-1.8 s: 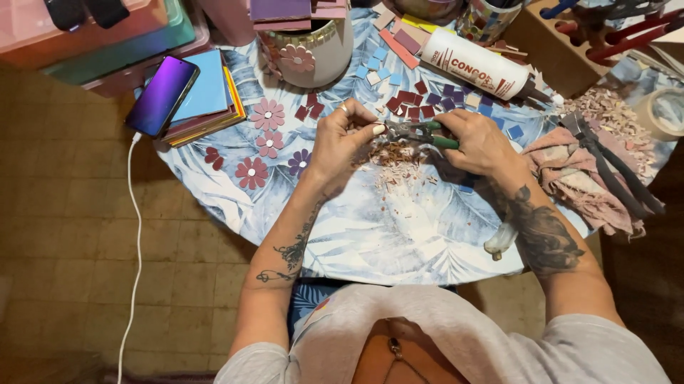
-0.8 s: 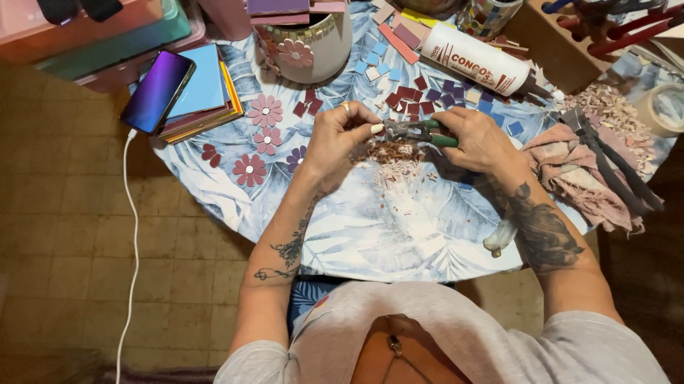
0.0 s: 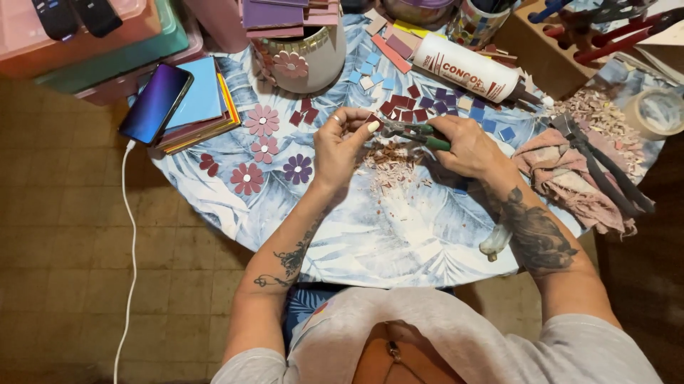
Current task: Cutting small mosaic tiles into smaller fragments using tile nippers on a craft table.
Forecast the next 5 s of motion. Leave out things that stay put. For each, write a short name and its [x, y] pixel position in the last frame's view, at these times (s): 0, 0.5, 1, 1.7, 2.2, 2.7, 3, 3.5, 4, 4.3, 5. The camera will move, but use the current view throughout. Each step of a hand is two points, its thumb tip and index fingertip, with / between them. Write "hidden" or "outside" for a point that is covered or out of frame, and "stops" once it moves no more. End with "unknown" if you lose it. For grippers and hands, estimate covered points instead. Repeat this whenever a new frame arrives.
small dark red tile piece: [374, 121] [376, 122] [376, 125] [376, 127] [378, 128] [379, 128] [380, 130] [371, 126] [385, 129] stops
left hand: [371, 126]/[370, 116] [374, 125]/[372, 114] [375, 130]/[375, 118] [378, 130]/[379, 117] [383, 133]/[382, 120] [378, 128]/[380, 116] [375, 132]/[379, 120] [368, 122]/[374, 133] [375, 130]/[377, 145] stops
right hand: [432, 146]/[425, 129] [432, 143]/[433, 135] [433, 145]/[428, 129] [434, 152]/[426, 127] [431, 147]/[429, 130] [431, 148]/[430, 131] [431, 148]/[426, 127] [434, 150]/[432, 138] [432, 145]/[434, 135] [433, 146]/[436, 138] [437, 154]/[430, 130]

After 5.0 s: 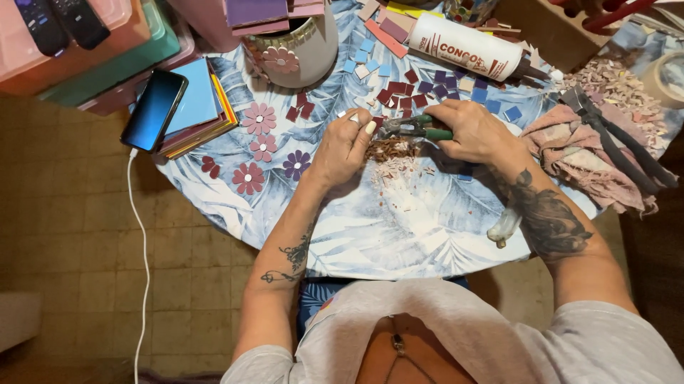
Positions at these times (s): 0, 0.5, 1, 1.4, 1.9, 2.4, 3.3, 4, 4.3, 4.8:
right hand: [436, 140]/[427, 115] [435, 138]/[427, 114] [437, 139]/[428, 116] [434, 133]/[437, 125] [432, 132]/[436, 123] [431, 133]/[441, 128] [430, 138]/[436, 127] [433, 136]/[429, 116] stops

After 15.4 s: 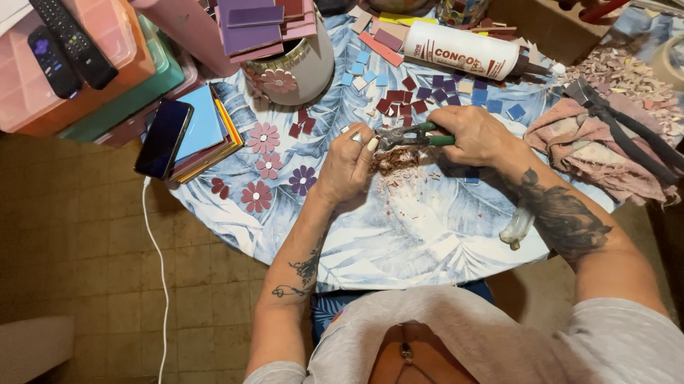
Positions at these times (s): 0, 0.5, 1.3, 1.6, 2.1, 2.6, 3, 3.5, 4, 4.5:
green-handled tile nippers: [415, 135] [419, 117] [438, 123] [431, 126] [425, 137] [428, 133] [428, 141] [414, 133] stops
left hand: [373, 139]/[372, 154] [375, 139]/[375, 150] [387, 150]/[387, 152] [368, 134]/[375, 145] [367, 131]/[369, 155] [369, 131]/[370, 155] [383, 138]/[382, 158] [365, 130]/[369, 144] stops
right hand: [433, 138]/[437, 132] [439, 130]/[429, 110] [424, 162]/[417, 152] [422, 164]/[415, 161] [417, 170]/[411, 165] [418, 170]/[410, 161] [425, 173]/[418, 165] [432, 139]/[429, 120] [431, 143]/[424, 122] [428, 143]/[423, 125]

